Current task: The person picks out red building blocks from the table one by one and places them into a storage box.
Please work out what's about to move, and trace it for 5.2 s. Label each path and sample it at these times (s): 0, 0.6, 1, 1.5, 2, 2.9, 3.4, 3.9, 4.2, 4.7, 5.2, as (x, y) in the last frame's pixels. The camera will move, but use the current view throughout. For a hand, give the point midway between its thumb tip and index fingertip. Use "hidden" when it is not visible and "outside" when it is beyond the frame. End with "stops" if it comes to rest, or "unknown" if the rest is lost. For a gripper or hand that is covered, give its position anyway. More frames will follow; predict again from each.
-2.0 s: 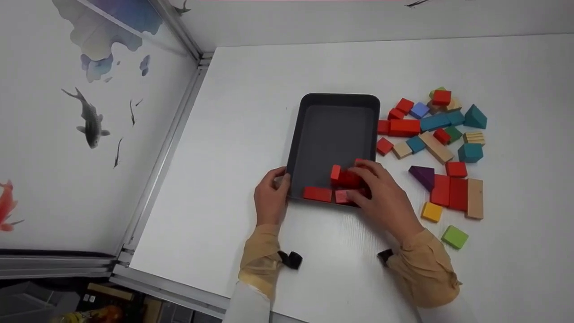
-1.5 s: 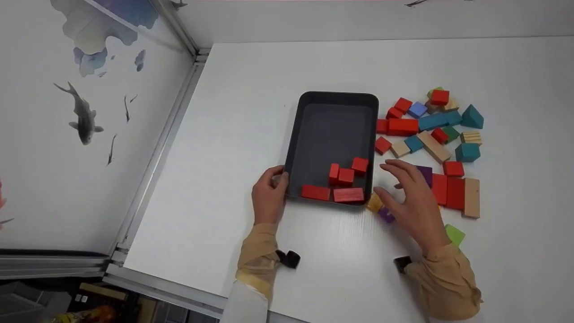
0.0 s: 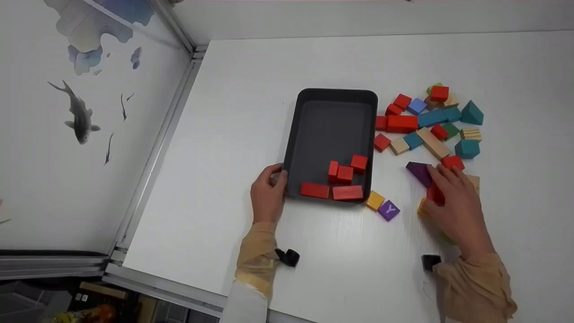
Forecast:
red rectangular block: (435, 193) (433, 193) (431, 193) (439, 183) (429, 173) (349, 161) (343, 162) (344, 155) (339, 153) (333, 155) (334, 157)
right hand: (427, 185) (428, 187) (426, 187) (434, 179) (424, 172) (346, 161) (340, 171) (344, 166) (345, 166) (342, 168) (342, 172)

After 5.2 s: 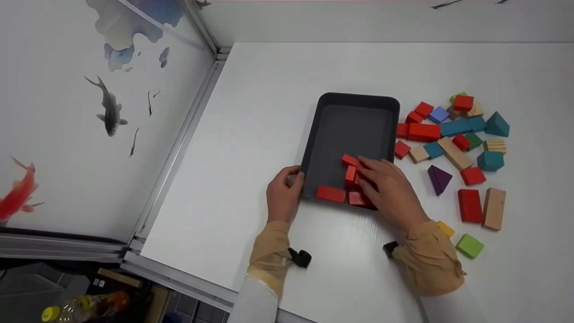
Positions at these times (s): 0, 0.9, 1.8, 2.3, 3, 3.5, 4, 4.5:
red rectangular block: (470, 205) (470, 205) (469, 199) (468, 200) (463, 200) (461, 200) (421, 199) (394, 186)
right hand: (360, 177) (383, 175) (468, 193) (463, 199) (461, 197) (465, 188) (430, 186) (406, 188)

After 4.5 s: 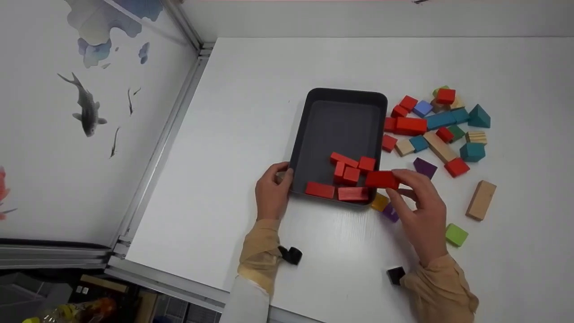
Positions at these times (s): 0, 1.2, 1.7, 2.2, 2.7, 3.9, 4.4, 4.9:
red rectangular block: (382, 179) (367, 160) (367, 163) (365, 167) stops
right hand: (394, 181) (369, 161) (372, 163) (368, 167) (373, 165) (466, 157) (452, 158) (454, 159)

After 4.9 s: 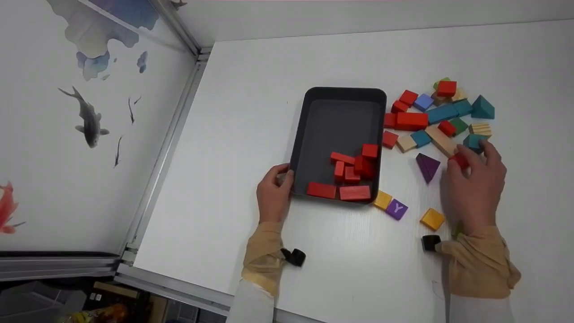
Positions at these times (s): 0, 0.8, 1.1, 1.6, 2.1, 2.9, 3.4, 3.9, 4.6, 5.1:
small red block: (459, 161) (459, 162) (458, 162) (455, 164) (449, 170) (421, 156) (379, 145) (367, 153) (380, 149) (377, 145)
right hand: (457, 153) (453, 150) (453, 156) (449, 159) (441, 169) (416, 151) (376, 143) (363, 152) (378, 150) (374, 155)

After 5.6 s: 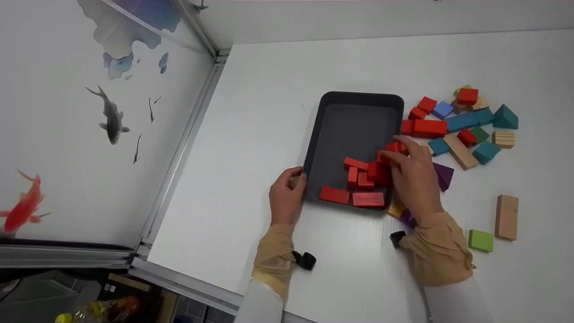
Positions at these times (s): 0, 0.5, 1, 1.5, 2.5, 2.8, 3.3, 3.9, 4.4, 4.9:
small red block: (393, 148) (387, 151) (390, 147) (391, 140) stops
red cube: (407, 145) (407, 145) (407, 145) (407, 145) hidden hidden hidden (407, 144) (402, 147) (404, 164)
right hand: (389, 158) (382, 165) (380, 161) (381, 161) (393, 149) (405, 142) (404, 149) (404, 153) (402, 155) (403, 163)

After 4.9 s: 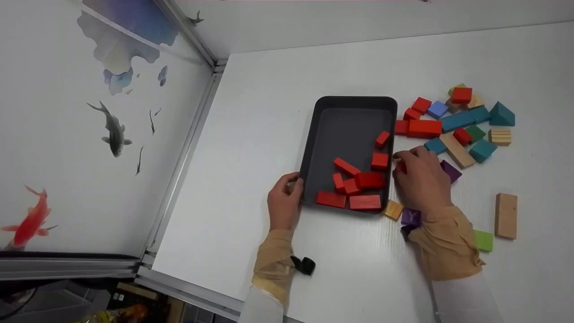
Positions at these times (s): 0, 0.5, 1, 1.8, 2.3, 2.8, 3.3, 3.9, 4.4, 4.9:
red cube: (400, 166) (402, 150) (351, 168) (325, 191) (323, 190) (325, 186) (323, 187) (314, 185) stops
right hand: (399, 165) (394, 148) (347, 170) (327, 191) (327, 189) (330, 188) (328, 189) (331, 183) (386, 146) (405, 129)

